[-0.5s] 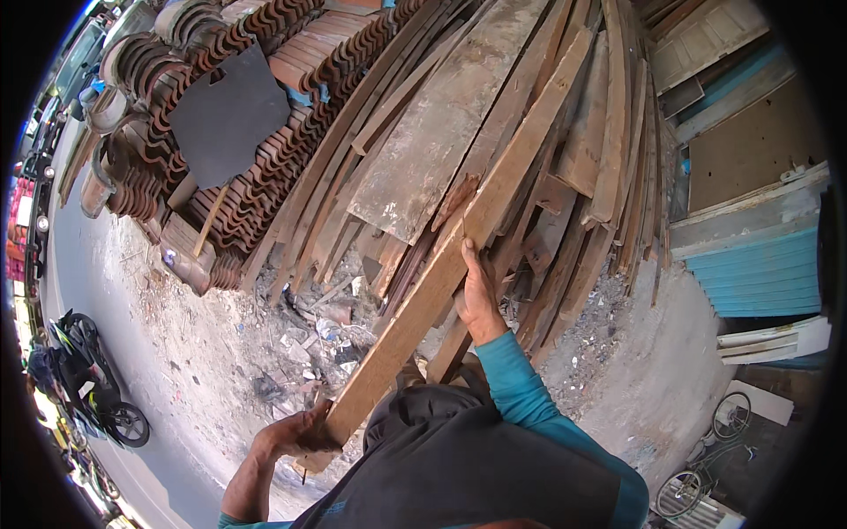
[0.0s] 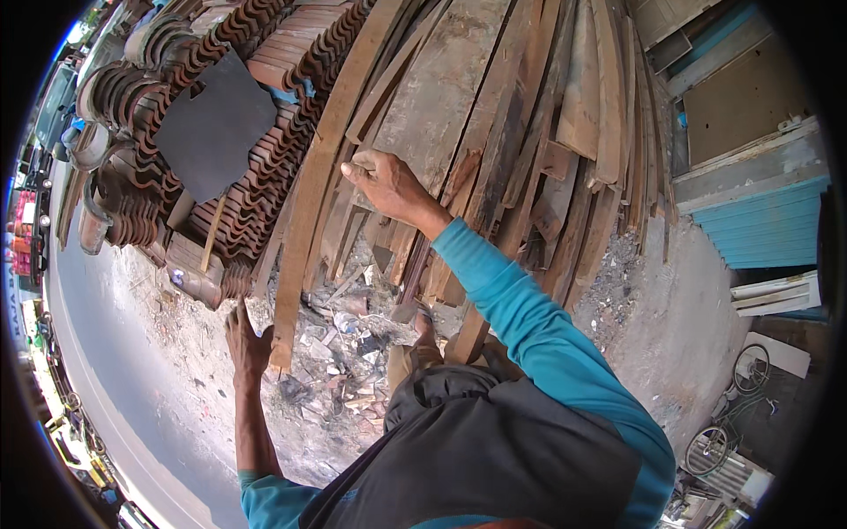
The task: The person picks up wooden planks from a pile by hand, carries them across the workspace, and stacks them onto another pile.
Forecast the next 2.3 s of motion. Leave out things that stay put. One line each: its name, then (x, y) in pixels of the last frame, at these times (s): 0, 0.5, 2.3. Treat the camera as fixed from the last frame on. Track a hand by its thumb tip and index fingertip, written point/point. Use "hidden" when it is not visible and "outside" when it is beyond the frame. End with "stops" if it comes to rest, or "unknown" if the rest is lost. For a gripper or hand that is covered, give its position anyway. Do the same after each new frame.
long light-brown wooden plank: (319, 161) (342, 110) (342, 110)
dark weathered wooden beam: (500, 152) (500, 152) (463, 188)
left hand: (279, 331)/(254, 296) (493, 223)/(463, 180) (397, 319)/(355, 290)
right hand: (356, 180)/(371, 173) (524, 289)/(520, 288) (537, 317)/(534, 315)

